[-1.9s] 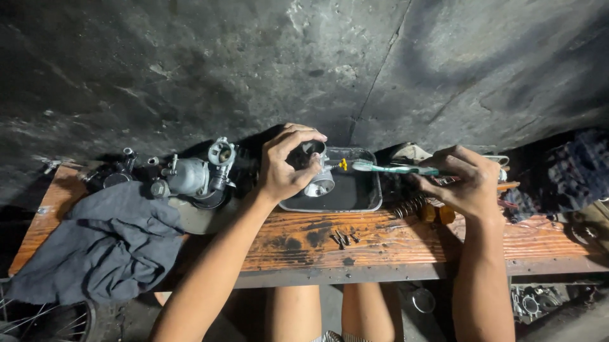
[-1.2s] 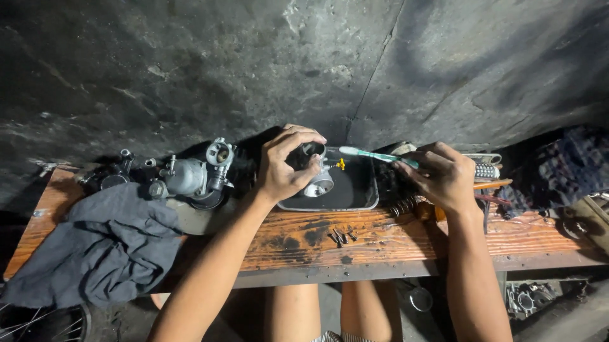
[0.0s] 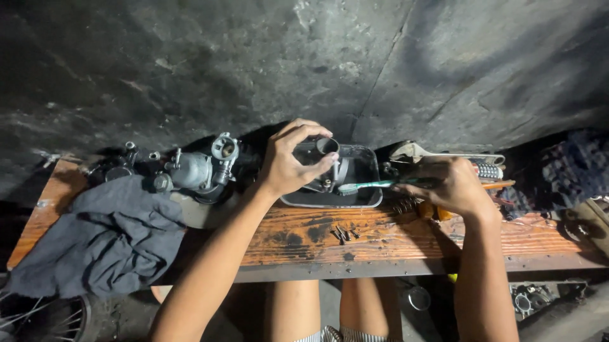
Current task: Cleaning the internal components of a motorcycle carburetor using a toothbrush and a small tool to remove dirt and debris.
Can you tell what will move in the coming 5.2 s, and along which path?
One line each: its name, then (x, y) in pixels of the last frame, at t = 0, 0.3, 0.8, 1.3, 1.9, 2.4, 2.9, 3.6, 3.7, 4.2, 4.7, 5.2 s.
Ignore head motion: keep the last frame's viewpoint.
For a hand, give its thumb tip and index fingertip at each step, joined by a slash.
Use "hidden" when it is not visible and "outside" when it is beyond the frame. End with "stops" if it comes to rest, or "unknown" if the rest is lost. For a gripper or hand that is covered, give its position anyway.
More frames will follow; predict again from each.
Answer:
silver carburetor with yellow knob: (324, 169) (317, 170) (327, 155) (293, 169) (262, 239) (257, 250) (245, 242) (248, 232) (250, 231) (267, 225) (273, 225) (267, 246)
green and white toothbrush: (380, 184) (381, 189) (371, 176) (358, 165) (373, 173) stops
left hand: (336, 154)/(331, 139) (334, 159)/(326, 137) (340, 128)/(315, 95) (314, 133)/(284, 89) (275, 196)/(247, 154) (268, 218)/(253, 179) (260, 212)/(256, 174) (255, 209)/(251, 179) (257, 207)/(251, 175) (275, 203)/(262, 174) (287, 210)/(271, 173) (288, 228)/(256, 178)
right hand: (399, 191)/(405, 182) (405, 196)/(405, 182) (385, 179)/(387, 169) (363, 179)/(360, 162) (306, 232)/(317, 212) (291, 241)/(294, 226) (298, 231)/(298, 217) (308, 221)/(307, 208) (307, 221)/(307, 209) (308, 221)/(309, 208) (307, 222)/(306, 208) (314, 216)/(315, 207)

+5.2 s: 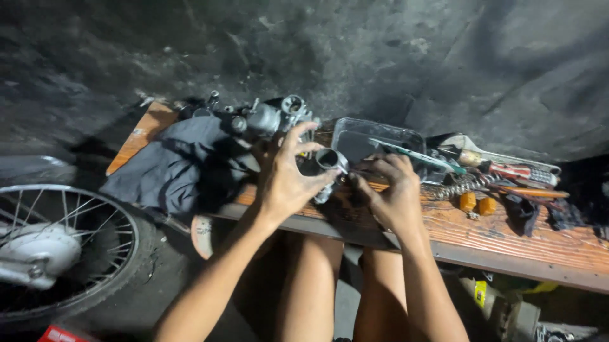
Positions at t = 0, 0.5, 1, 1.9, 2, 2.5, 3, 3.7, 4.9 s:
silver carburetor with yellow knob: (325, 172) (235, 178) (204, 147) (196, 150) stops
green and white toothbrush: (415, 156) (415, 156) (415, 156) (415, 156) (415, 156) (415, 156) (415, 156) (415, 156) (424, 131)
gray cloth rag: (176, 167) (176, 167) (176, 167) (179, 170) (181, 171) (197, 178) (157, 201) stops
small dark metal carburetor part: hidden hidden hidden hidden hidden hidden hidden (426, 146) (435, 158)
left hand: (338, 176)/(320, 125) (244, 170)/(199, 132) (213, 136)/(181, 99) (199, 206)/(192, 177) (201, 197)/(199, 175) (195, 217)/(192, 180) (209, 233)/(179, 211) (403, 130)/(411, 122) (432, 184)/(416, 163)
right hand: (359, 177)/(362, 169) (345, 176)/(350, 172) (282, 200)/(287, 179) (213, 197)/(216, 192) (211, 197)/(216, 192) (214, 216)/(204, 197) (281, 220)/(264, 183) (446, 165)/(448, 140) (453, 131)/(455, 117)

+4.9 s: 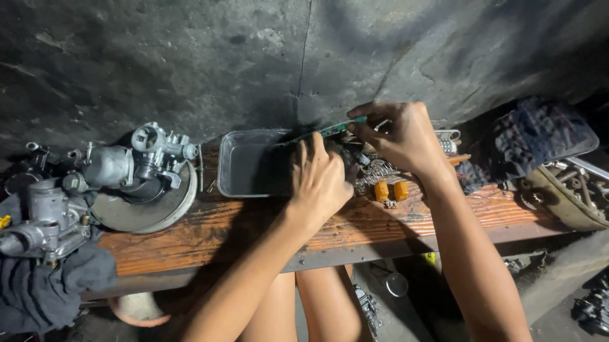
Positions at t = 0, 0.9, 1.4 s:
left hand: (347, 187)/(327, 167) (350, 171)/(335, 153) (358, 171)/(341, 149)
right hand: (348, 132)/(347, 115) (349, 130)/(348, 113) (345, 120)/(345, 104)

